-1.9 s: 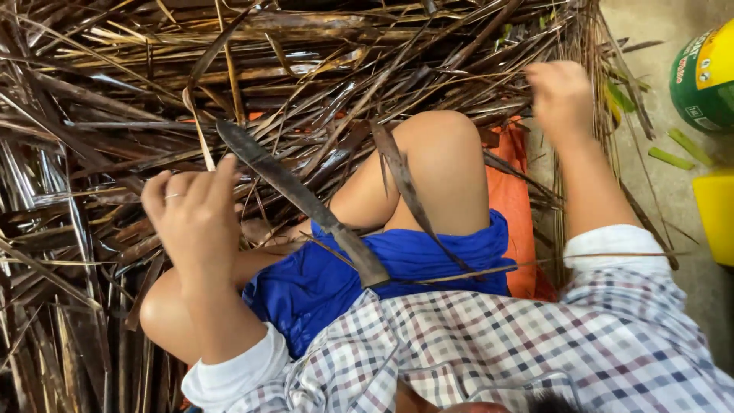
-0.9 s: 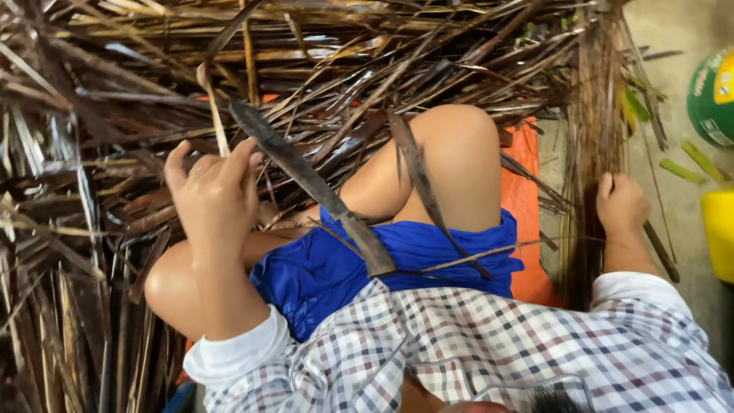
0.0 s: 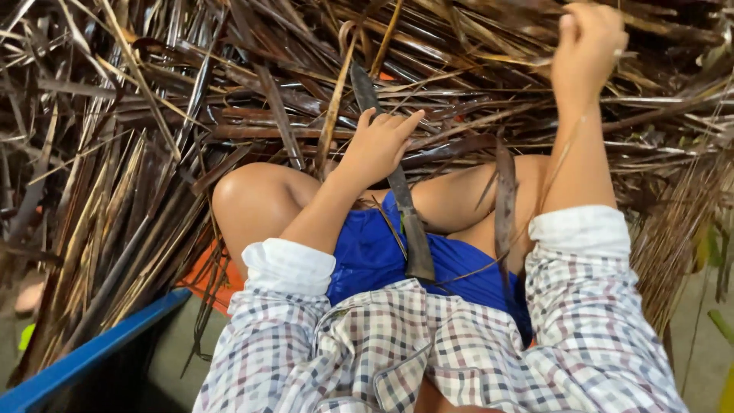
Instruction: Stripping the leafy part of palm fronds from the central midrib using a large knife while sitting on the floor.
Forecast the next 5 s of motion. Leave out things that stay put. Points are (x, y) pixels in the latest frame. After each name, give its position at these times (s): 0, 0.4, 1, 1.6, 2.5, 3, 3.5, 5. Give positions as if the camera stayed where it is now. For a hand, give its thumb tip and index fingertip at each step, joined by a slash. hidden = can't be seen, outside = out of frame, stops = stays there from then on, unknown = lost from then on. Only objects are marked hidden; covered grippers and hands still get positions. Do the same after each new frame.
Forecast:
brown palm leaflet: (631, 23) (733, 10) (642, 35) (468, 28) (399, 26) (396, 37) (378, 41) (457, 63)
pale tan palm leaflet: hidden hidden hidden hidden hidden (492, 25) (486, 30) (479, 40)
narrow yellow-brown leaf strip: hidden (431, 52) (407, 28) (268, 68) stops
left hand: (406, 142)/(422, 113) (397, 134)/(408, 110) (362, 111)/(360, 105) (429, 64)/(431, 77) (437, 64)/(452, 76) (435, 83)/(440, 102) (394, 70)/(408, 91) (168, 82)/(195, 83)
right hand: (571, 18)/(566, 8) outside (701, 8)/outside (585, 6)/outside (593, 29)/(585, 19) (490, 54)/(508, 5) (432, 122)/(438, 108) (407, 119)/(406, 97)

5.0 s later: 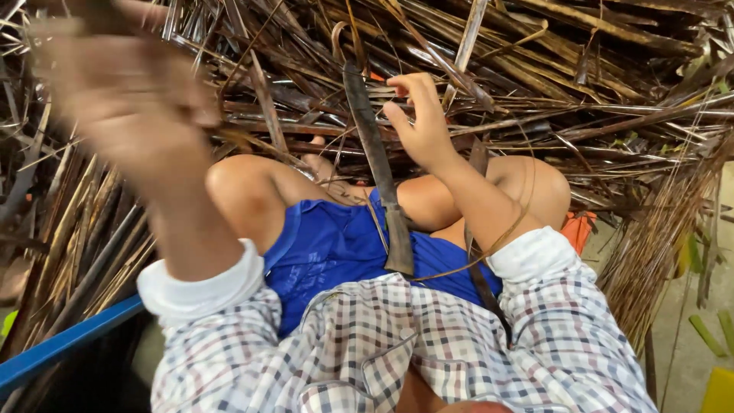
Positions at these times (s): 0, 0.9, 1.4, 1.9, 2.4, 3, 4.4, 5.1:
large dark knife: (380, 168) (380, 168) (380, 168) (380, 168) (380, 168) (379, 165) (340, 126) (360, 141)
brown palm leaflet: (436, 55) (408, 30) outside (429, 6) (382, 14) (307, 37) (402, 31) (463, 19)
narrow yellow-brown leaf strip: (250, 48) (253, 47) (228, 72) stops
left hand: (137, 48)/(168, 55) (260, 126)/(236, 102) (384, 133)/(392, 121) (403, 124)/(408, 101) (361, 85)/(370, 72) (316, 57)/(327, 55) (346, 89)/(349, 69) (359, 117)/(362, 87)
right hand: (388, 109)/(388, 89) (449, 91)/(452, 65) (549, 26)/(536, 21) (413, 69)/(408, 54) (376, 123)/(392, 114) (375, 138)/(378, 130) (359, 124)/(341, 114) (372, 133)/(364, 119)

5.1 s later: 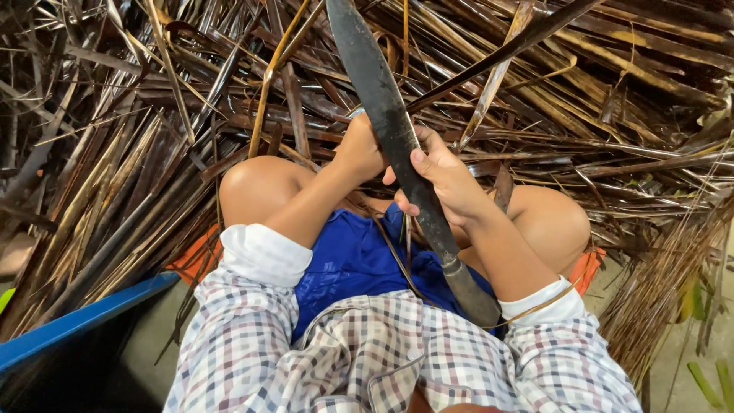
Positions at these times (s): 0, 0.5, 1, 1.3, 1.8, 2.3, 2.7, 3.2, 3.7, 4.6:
large dark knife: (406, 158) (427, 156) (415, 161) (418, 163) (417, 163) (411, 163) (412, 165) (413, 164) (419, 164) (451, 152)
brown palm leaflet: (510, 48) (581, 69) (528, 52) (473, 46) (482, 50) (483, 54) (489, 54) (483, 59) (467, 66) (477, 74)
left hand: (392, 131)/(399, 102) (396, 133)/(405, 110) (400, 127)/(410, 128) (411, 123)/(408, 130) (410, 129)/(413, 124) (408, 134)/(411, 132) (414, 132)/(422, 131) (410, 131)/(415, 133) (416, 131)/(413, 133) (408, 127)/(405, 137)
right hand: (412, 150)/(403, 135) (430, 136)/(430, 94) (419, 140)/(421, 97) (418, 141)/(423, 95) (414, 146)/(424, 99) (420, 146)/(426, 101) (489, 119)/(495, 89) (450, 122)/(435, 115) (412, 162)/(417, 130) (441, 135)/(456, 91)

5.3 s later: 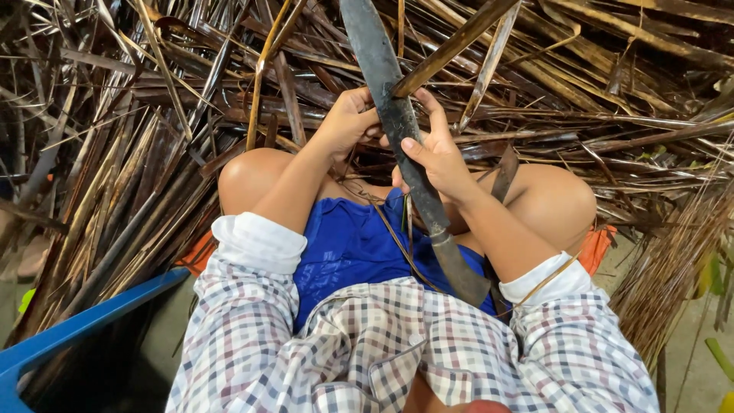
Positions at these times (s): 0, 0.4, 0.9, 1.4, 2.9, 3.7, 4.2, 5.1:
large dark knife: (406, 147) (411, 138) (423, 133) (460, 124) (445, 126) (498, 118) (528, 114) (556, 99)
brown palm leaflet: (459, 44) (462, 43) (476, 41) (487, 42) (480, 50) (471, 65) (500, 52) (483, 54)
left hand: (397, 107)/(393, 112) (402, 99)/(399, 99) (395, 107)/(395, 111) (391, 106)/(388, 114) (374, 119)/(384, 121) (351, 110)/(357, 115) (331, 106)/(339, 108) (214, 115)/(221, 117)
right hand: (404, 141)/(419, 90) (410, 136)/(425, 86) (422, 126)/(441, 74) (453, 102)/(480, 54) (440, 110)/(464, 68) (498, 78)/(521, 41) (537, 67)/(571, 24) (570, 60)/(604, 21)

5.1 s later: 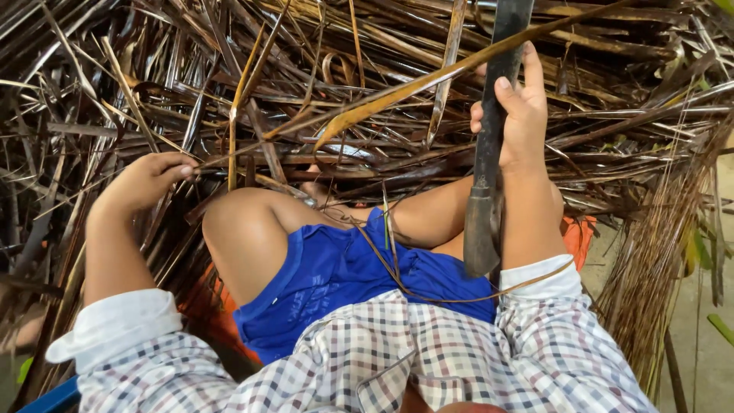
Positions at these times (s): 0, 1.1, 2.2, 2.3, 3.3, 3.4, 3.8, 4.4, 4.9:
large dark knife: (494, 112) (518, 117) (389, 122) (376, 125) (365, 139) (363, 139) (361, 143) (377, 154) (371, 157)
brown palm leaflet: (430, 80) (382, 110) (415, 38) (421, 42) (415, 70) (418, 67) (420, 62) (445, 68) (399, 69)
left hand: (191, 169)/(198, 169) (50, 217)/(58, 217) (360, 113)/(371, 98) (367, 124)/(376, 116) (360, 138)/(364, 146) (363, 136)/(362, 145) (357, 134)/(357, 142) (356, 139)/(359, 128) (360, 131)/(365, 120)
right hand: (496, 79)/(522, 42) (524, 74)/(541, 44) (394, 139)/(419, 84) (382, 141)/(405, 85) (366, 149)/(366, 103) (364, 150)/(365, 103) (363, 153)/(363, 106) (373, 147)/(372, 108) (369, 154)/(369, 110)

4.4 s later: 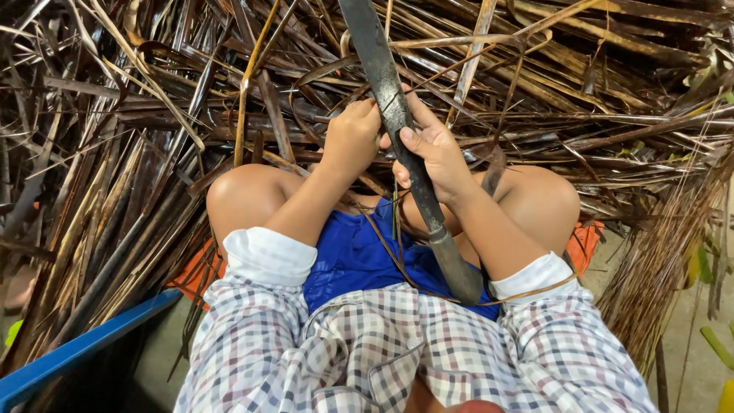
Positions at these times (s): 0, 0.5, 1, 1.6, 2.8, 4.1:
large dark knife: (404, 138) (397, 140) (403, 141) (411, 133) (492, 127) (448, 131)
brown palm leaflet: (482, 52) (436, 47) (480, 51) (474, 47) (516, 51) (487, 51)
left hand: (378, 120)/(382, 109) (386, 112)/(394, 100) (383, 113)/(387, 110) (377, 119)/(386, 126) (377, 109)/(385, 103) (382, 112)/(389, 106)
right hand: (402, 130)/(403, 87) (397, 137)/(400, 89) (402, 135)/(406, 88) (408, 128)/(422, 72) (496, 84)/(499, 59) (443, 114)/(470, 59)

